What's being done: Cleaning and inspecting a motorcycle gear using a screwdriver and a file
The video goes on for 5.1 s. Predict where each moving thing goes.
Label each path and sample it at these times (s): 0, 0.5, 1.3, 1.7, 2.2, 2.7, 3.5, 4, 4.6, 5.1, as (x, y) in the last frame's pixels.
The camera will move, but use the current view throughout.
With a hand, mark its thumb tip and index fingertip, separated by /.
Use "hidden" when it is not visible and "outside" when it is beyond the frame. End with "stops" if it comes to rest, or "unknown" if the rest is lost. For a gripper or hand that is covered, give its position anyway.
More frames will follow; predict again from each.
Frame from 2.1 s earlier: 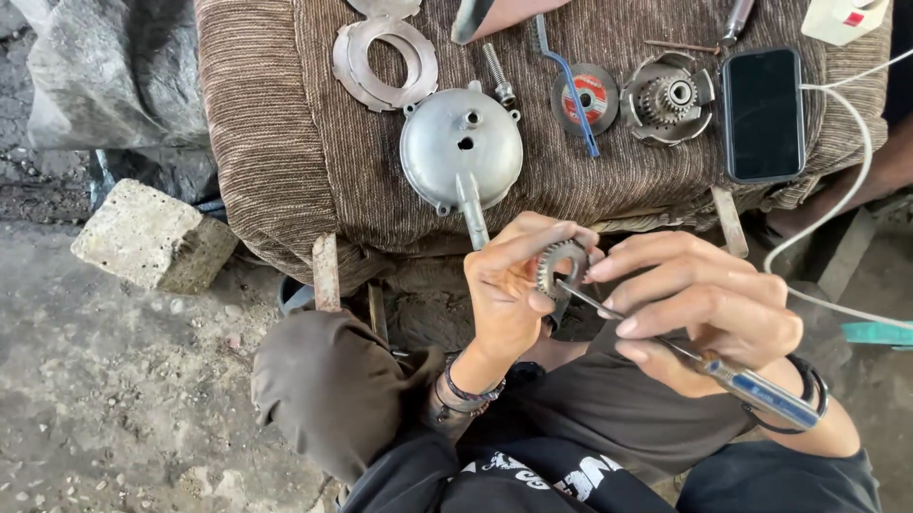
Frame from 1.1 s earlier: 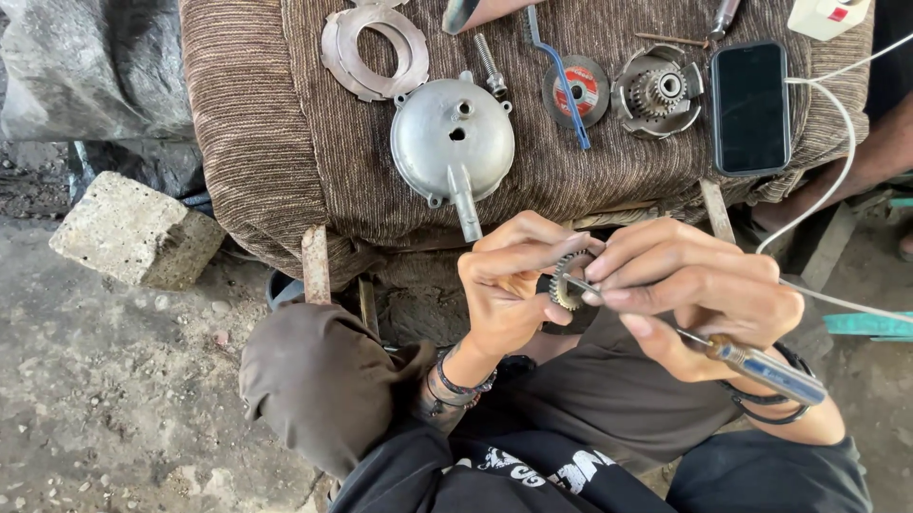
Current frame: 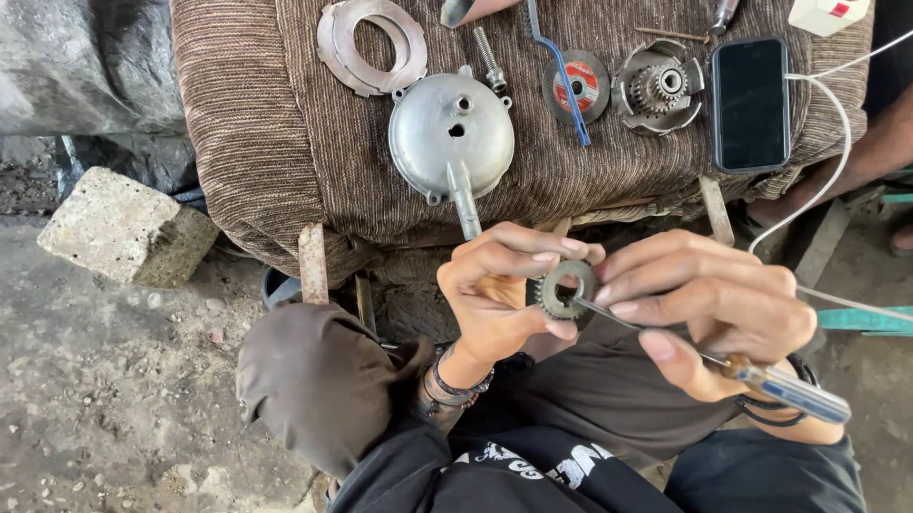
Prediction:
small toothed metal gear: (565, 289) (562, 301) (572, 305) (573, 303) (561, 292) (567, 307) (566, 313) (580, 308) (599, 313) (582, 314)
screwdriver with clear blue handle: (710, 358) (719, 377) (744, 357) (751, 366) (746, 338) (749, 343) (752, 346) (772, 337) (790, 332) (780, 349)
left hand: (577, 332)/(549, 264) (590, 306)/(552, 283) (581, 309)/(565, 284) (591, 306)/(587, 290) (584, 286)/(578, 290) (594, 313)/(587, 294) (587, 311)/(584, 306) (604, 308)/(600, 310) (619, 323)/(620, 313) (612, 322)/(602, 307)
right hand: (648, 329)/(633, 310) (636, 348)/(651, 335) (665, 362)/(648, 335) (646, 351)/(660, 329) (629, 309)/(639, 306) (643, 319)/(653, 311) (629, 315)/(642, 323) (640, 318)/(655, 318) (666, 329)/(664, 323) (645, 333)/(662, 330)

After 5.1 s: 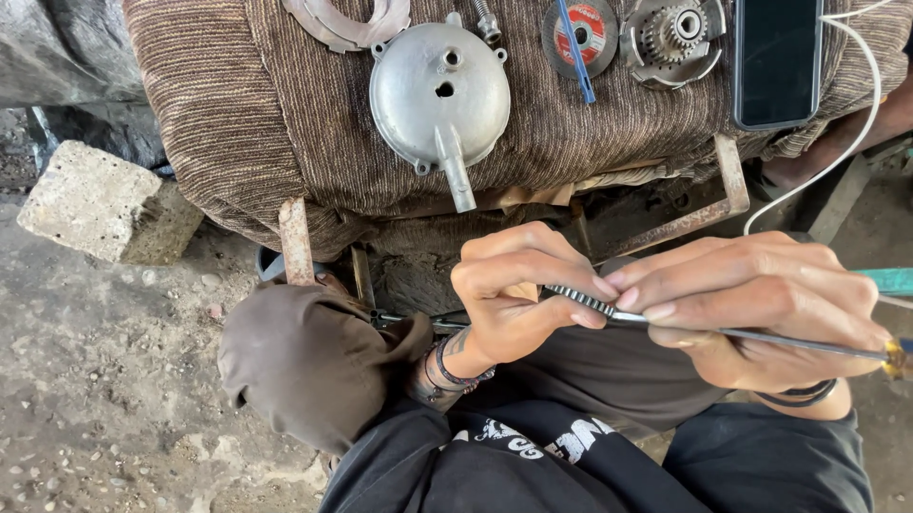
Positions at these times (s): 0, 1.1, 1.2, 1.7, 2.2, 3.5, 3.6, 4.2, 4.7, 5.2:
small toothed metal gear: (579, 299) (571, 300) (570, 301) (563, 293) (560, 294) (563, 280) (570, 283) (569, 291) (581, 295) (567, 285)
screwdriver with clear blue handle: (806, 343) (794, 354) (794, 355) (778, 373) (767, 377) (758, 386) (768, 379) (764, 386) (784, 367) (753, 378)
left hand: (612, 308)/(602, 291) (599, 309)/(588, 291) (601, 306)/(588, 296) (582, 301)/(577, 282) (581, 299)/(572, 282) (586, 289)/(583, 277) (596, 291)/(594, 278) (589, 298)/(588, 281) (601, 298)/(604, 284) (578, 289)/(579, 268)
right hand: (649, 322)/(668, 318) (647, 337)/(650, 320) (655, 331)/(646, 316) (641, 347)/(644, 330) (656, 355)/(633, 321) (603, 344)/(616, 310) (613, 351)/(618, 316) (621, 353)/(629, 331) (631, 356)/(629, 332) (610, 339)/(626, 317)

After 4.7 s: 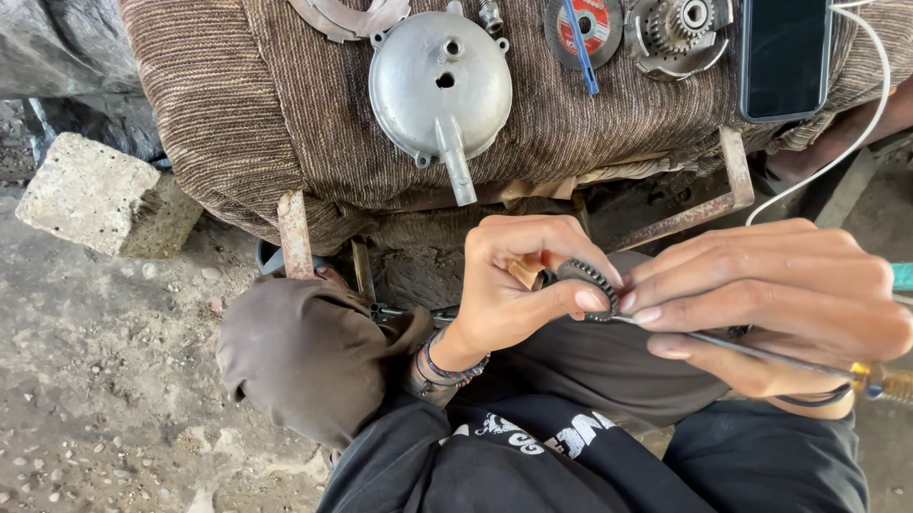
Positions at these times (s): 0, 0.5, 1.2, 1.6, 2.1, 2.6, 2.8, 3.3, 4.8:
small toothed metal gear: (588, 288) (575, 277) (568, 272) (569, 277) (572, 270) (569, 281) (571, 282) (578, 289) (589, 299)
screwdriver with clear blue handle: (799, 362) (763, 372) (756, 375) (748, 378) (752, 365) (746, 366) (750, 371) (757, 389) (786, 374)
left hand: (609, 291)/(611, 277) (586, 282)/(587, 261) (572, 273)/(575, 253) (579, 282)/(581, 261) (578, 272)/(580, 254) (580, 287)/(579, 269) (584, 287)/(582, 269) (593, 293)/(587, 273) (615, 312)/(602, 288)
right hand: (639, 350)/(637, 326) (618, 332)/(635, 311) (612, 338)/(631, 320) (606, 332)/(627, 317) (612, 314)/(625, 303) (614, 321)/(630, 305) (630, 328)/(638, 312) (630, 346)/(635, 329) (666, 328)/(655, 287)

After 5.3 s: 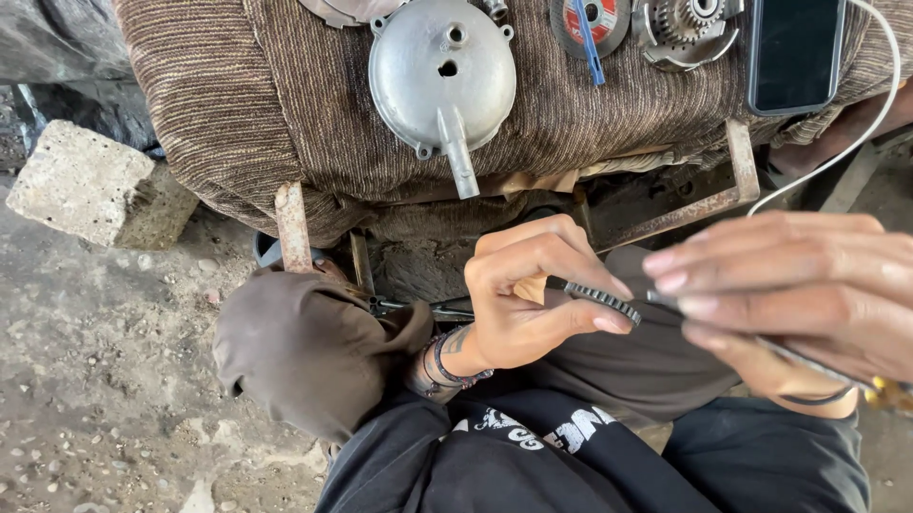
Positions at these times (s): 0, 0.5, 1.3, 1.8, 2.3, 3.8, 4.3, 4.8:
small toothed metal gear: (602, 301) (538, 264) (612, 282) (637, 196) (577, 137) (624, 73) (651, 151) (657, 156)
screwdriver with clear blue handle: (820, 368) (728, 96) (533, 0) stops
blue-handled wire brush: (582, 14) (582, 14) outside outside (647, 171) (637, 122) (647, 184) (623, 208)
left hand: (631, 319)/(616, 299) (557, 253)/(543, 247) (614, 263)/(621, 252) (622, 180)/(670, 146) (570, 173)/(565, 69) (635, 107)/(627, 56) (675, 189)/(659, 128) (698, 206)/(677, 123)
right hand: (676, 335)/(676, 310) (629, 91)/(653, 126) outside outside (571, 182)/(640, 68) (644, 99)/(610, 169) (649, 165)/(616, 218) (626, 189)/(579, 233)

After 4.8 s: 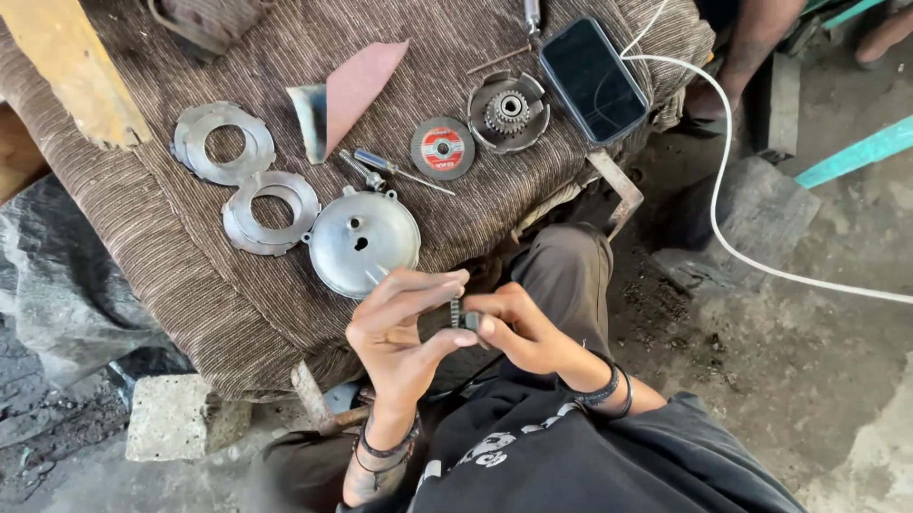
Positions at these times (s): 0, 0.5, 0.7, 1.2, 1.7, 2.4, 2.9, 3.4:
small toothed metal gear: (455, 312) (477, 312) (466, 309) (448, 309) (448, 295) (445, 289) (467, 322) (483, 397)
blue-handled wire brush: (481, 322) (500, 302) (489, 309) (472, 307) (466, 278) (465, 300) (483, 314) (496, 382)
left hand: (489, 330)/(461, 284) (507, 337)/(478, 288) (500, 335)/(474, 286) (471, 328)/(444, 284) (466, 311)/(441, 275) (471, 304)/(448, 262) (488, 338)/(458, 290) (505, 414)/(462, 355)
right hand: (477, 309)/(478, 336) (506, 302)/(498, 297) (498, 304)/(495, 299) (480, 314)/(480, 311) (471, 292)/(480, 291) (477, 302)/(483, 303) (492, 326)/(499, 328) (505, 389)/(512, 385)

